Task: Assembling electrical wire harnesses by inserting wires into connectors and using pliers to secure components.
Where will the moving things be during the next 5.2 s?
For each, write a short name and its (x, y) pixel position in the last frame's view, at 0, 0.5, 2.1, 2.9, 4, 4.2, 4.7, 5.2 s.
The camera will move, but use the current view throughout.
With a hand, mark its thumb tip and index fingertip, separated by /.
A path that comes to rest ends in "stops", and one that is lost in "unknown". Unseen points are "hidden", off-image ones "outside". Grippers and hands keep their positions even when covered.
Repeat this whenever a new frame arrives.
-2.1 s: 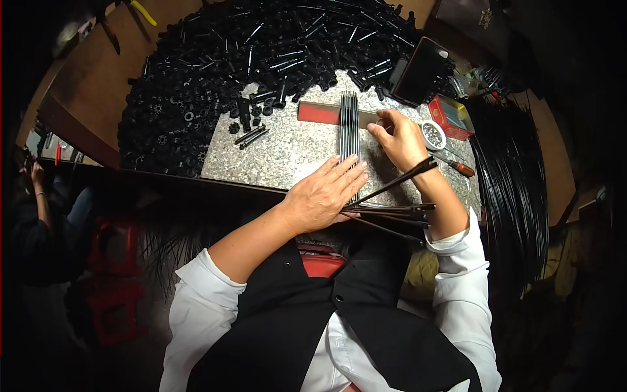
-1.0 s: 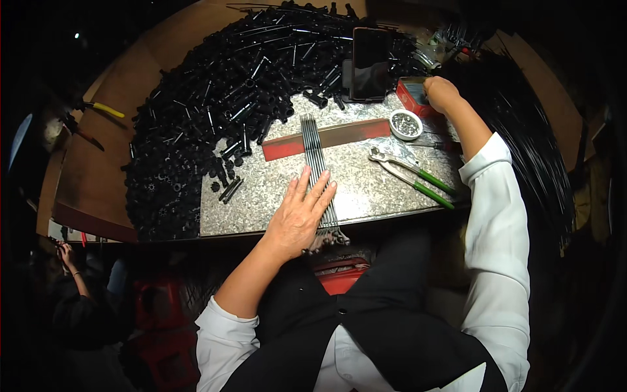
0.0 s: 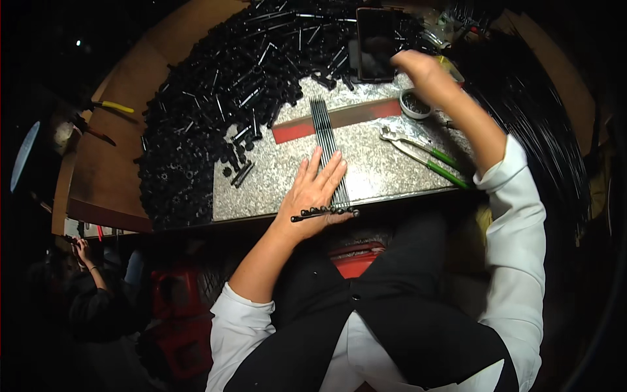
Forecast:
right hand: (408, 70)/(395, 59) (352, 102)/(345, 98) (350, 95)/(344, 91) (339, 96)/(332, 91) (421, 68)/(416, 62) (372, 88)/(366, 84) (354, 98)/(344, 91) (349, 97)/(343, 94)

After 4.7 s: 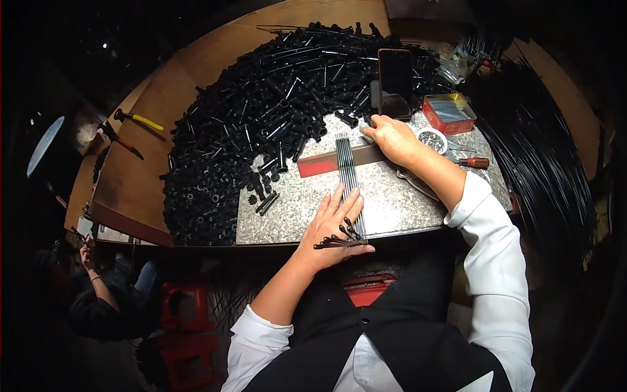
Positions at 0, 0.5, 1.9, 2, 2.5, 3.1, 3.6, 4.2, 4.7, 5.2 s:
right hand: (375, 136)/(366, 129) (371, 135)/(365, 132) (371, 136)/(368, 133) (371, 136)/(368, 133) (369, 136)/(364, 132) (365, 136)/(361, 131) (366, 136)/(353, 127) (365, 136)/(352, 127) (430, 106)/(421, 100) (454, 110)/(451, 104)

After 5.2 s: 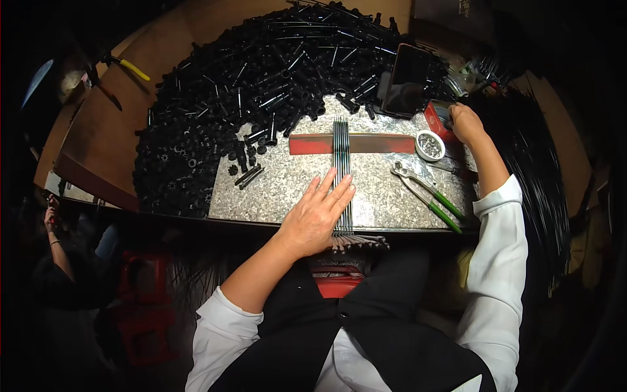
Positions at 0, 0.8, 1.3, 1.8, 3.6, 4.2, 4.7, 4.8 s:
bundle of thin black ribs: (342, 178) (354, 218) (352, 225) (355, 220) (343, 201) (337, 217) (430, 168) (398, 187)
left hand: (343, 234)/(352, 188) (390, 227)/(405, 200) (381, 226)/(396, 208) (394, 229)/(406, 211) (356, 137)/(350, 141) (284, 196)/(303, 197) (342, 260)/(349, 245) (332, 235)/(331, 209)
right hand: (455, 120)/(452, 114) (446, 226)/(446, 219) (440, 222)/(438, 218) (444, 224)/(443, 213) (489, 12)/outside (380, 206)/(352, 205) (385, 202)/(382, 202) (362, 234)/(358, 214)

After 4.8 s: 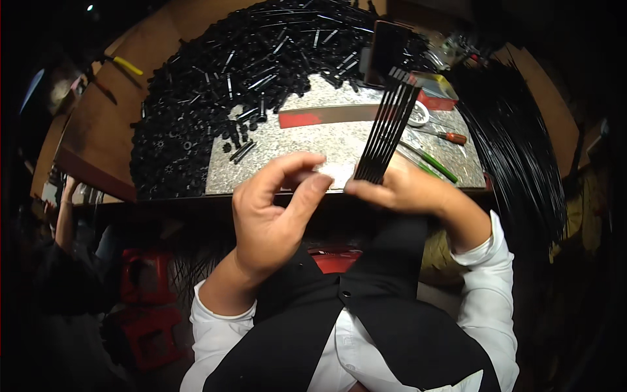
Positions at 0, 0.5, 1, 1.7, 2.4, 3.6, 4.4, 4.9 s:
bundle of thin black ribs: (382, 142) (346, 207) (343, 214) (340, 209) (341, 215) (336, 221) stops
thin silver wire: hidden hidden (318, 189) (331, 162) hidden (329, 164) stops
short black plastic tube: hidden hidden hidden hidden (207, 79) (307, 153) (319, 155) (316, 156)
left hand: (322, 179)/(319, 156) (360, 164)/(362, 119) (313, 174)/(279, 124) (326, 163)/(326, 148) (213, 80)/(203, 74) (303, 155)/(305, 137) (312, 156)/(318, 139) (310, 162)/(318, 143)
right hand: (353, 189)/(348, 171) (343, 230)/(330, 217) (337, 188)/(337, 193) (336, 189)/(332, 189) (337, 186)/(336, 195) (330, 187)/(327, 196) (329, 188)/(325, 194) (325, 189)/(322, 196)

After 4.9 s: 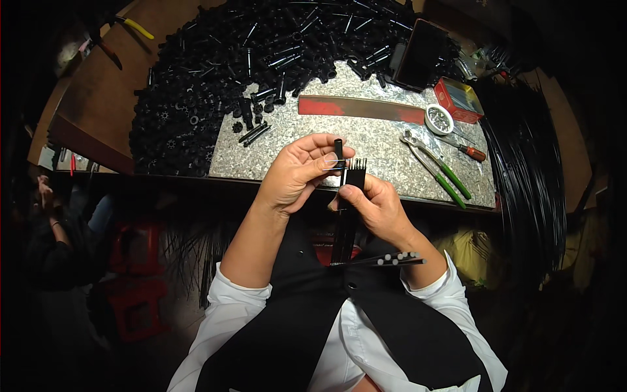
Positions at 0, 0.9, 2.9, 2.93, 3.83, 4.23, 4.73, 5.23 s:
short black plastic tube: (339, 152) (335, 158) (348, 159) (348, 159) (351, 156) (357, 158) hidden hidden
black plastic runner sleeve: hidden hidden hidden hidden (362, 67) (361, 121) (362, 133) (360, 136)
left hand: (332, 158)/(343, 137) (331, 176)/(341, 159) (334, 168)/(354, 160) (334, 168)/(355, 161) (338, 163)/(364, 155) (344, 165)/(369, 157) (348, 166)/(373, 165) (352, 170)/(373, 172)
right hand: (343, 188)/(338, 194) (338, 194)/(346, 201) (343, 188)/(345, 199) (343, 189)/(344, 199) (356, 73)/(355, 57) (353, 116)/(347, 102) (355, 134)/(349, 110) (344, 139)/(362, 114)

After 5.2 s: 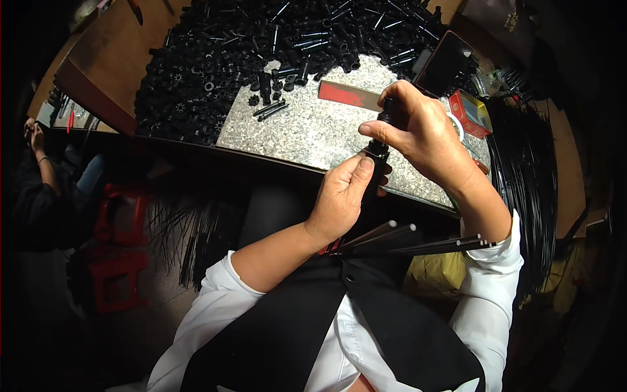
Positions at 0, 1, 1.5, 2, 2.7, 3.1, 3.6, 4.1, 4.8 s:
bundle of thin black ribs: (364, 201) (365, 201) (362, 196) (355, 197) (354, 197) (359, 197) (349, 195) (337, 195) (343, 184)
black plastic runner sleeve: (383, 127) (383, 128) (379, 126) (367, 126) (359, 123) (363, 126) (347, 120) (332, 116) (340, 117)
left hand: (369, 159)/(386, 165) (370, 154)/(388, 167) (363, 153)/(383, 157) (351, 146)/(375, 151) (343, 149)/(368, 148) (351, 151)/(373, 146) (331, 144)/(355, 142) (326, 142)/(345, 135) (335, 152)/(358, 142)
right hand: (367, 128)/(387, 107) (368, 126)/(386, 116) (366, 128)/(385, 118) (365, 167)/(371, 143) (360, 160)/(363, 146) (363, 164)/(365, 149) (354, 166)/(375, 141) (342, 167)/(343, 174) (352, 165)/(349, 178)

